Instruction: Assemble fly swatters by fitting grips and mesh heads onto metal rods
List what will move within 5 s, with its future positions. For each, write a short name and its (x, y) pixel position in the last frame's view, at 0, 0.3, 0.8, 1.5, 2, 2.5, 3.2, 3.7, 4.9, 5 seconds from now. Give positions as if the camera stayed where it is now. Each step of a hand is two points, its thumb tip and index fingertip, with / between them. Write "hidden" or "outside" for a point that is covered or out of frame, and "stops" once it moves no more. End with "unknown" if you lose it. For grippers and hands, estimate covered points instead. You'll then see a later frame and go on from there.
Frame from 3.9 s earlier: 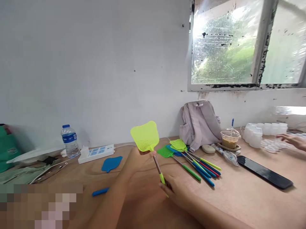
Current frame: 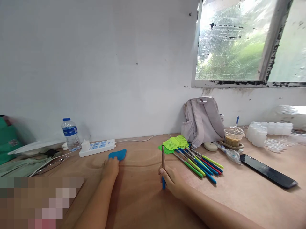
metal rod: (163, 159) (162, 159) (159, 162) (159, 160) (157, 160) (158, 161) (161, 162) (160, 165) (164, 166) (160, 166)
blue mesh swatter head: (118, 155) (139, 146) (149, 127) (149, 127) (147, 128) (150, 129) (158, 133) (155, 136) (163, 136) (152, 136)
left hand: (117, 160)/(118, 160) (134, 153)/(138, 154) (153, 139)/(153, 140) (158, 142)/(156, 140) (157, 144)/(155, 142) (158, 145)/(156, 143) (164, 150)/(162, 147) (163, 146)/(161, 148) (166, 151)/(168, 155) (160, 159)/(162, 154)
right hand: (160, 170)/(160, 179) (160, 169)/(160, 179) (157, 172)/(159, 180) (157, 170)/(159, 179) (156, 172)/(158, 178) (157, 172)/(157, 177) (158, 173)/(161, 177) (158, 176)/(160, 180) (161, 184)/(162, 182) (162, 183)/(164, 180)

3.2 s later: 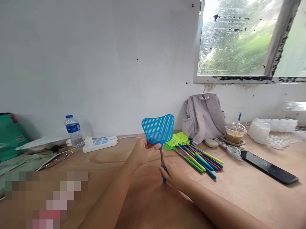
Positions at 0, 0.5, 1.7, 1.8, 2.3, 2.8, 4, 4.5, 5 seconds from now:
blue handle grip: (164, 174) (164, 175) (165, 174) (163, 173) (210, 158) (213, 164) stops
metal rod: (162, 157) (161, 160) (165, 161) (161, 161) (198, 151) stops
blue mesh swatter head: (158, 129) (156, 132) (163, 133) (153, 133) (182, 140) stops
left hand: (164, 145)/(163, 142) (164, 142)/(162, 144) (167, 147)/(169, 151) (160, 154)/(163, 150) (118, 165)/(118, 162) (132, 168)/(133, 167) (128, 178)/(129, 179) stops
right hand: (158, 168)/(161, 172) (159, 171)/(161, 175) (162, 178)/(163, 177) (163, 178)/(165, 175) (203, 156)/(203, 157) (165, 180)/(166, 183) (171, 168)/(174, 172) (173, 169)/(176, 174) (178, 169)/(180, 173)

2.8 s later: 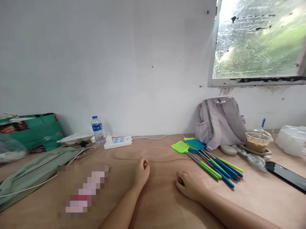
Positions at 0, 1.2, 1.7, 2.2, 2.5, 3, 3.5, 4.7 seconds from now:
lime green fly swatter: (193, 158) (193, 158) (193, 158) (193, 158) (193, 158) (197, 157) (190, 146) (193, 166)
left hand: (147, 167)/(148, 166) (144, 175)/(145, 177) (144, 176)/(145, 177) (145, 176)/(147, 178) (145, 178)/(147, 180) (146, 177)/(147, 179) (150, 175)/(151, 176) (177, 181)/(175, 196)
right hand: (178, 182)/(180, 186) (185, 171)/(187, 176) (187, 172)/(189, 178) (191, 173)/(193, 178) (191, 174)/(195, 182) (201, 161)/(203, 165) (196, 155)/(196, 156) (196, 150)/(199, 162)

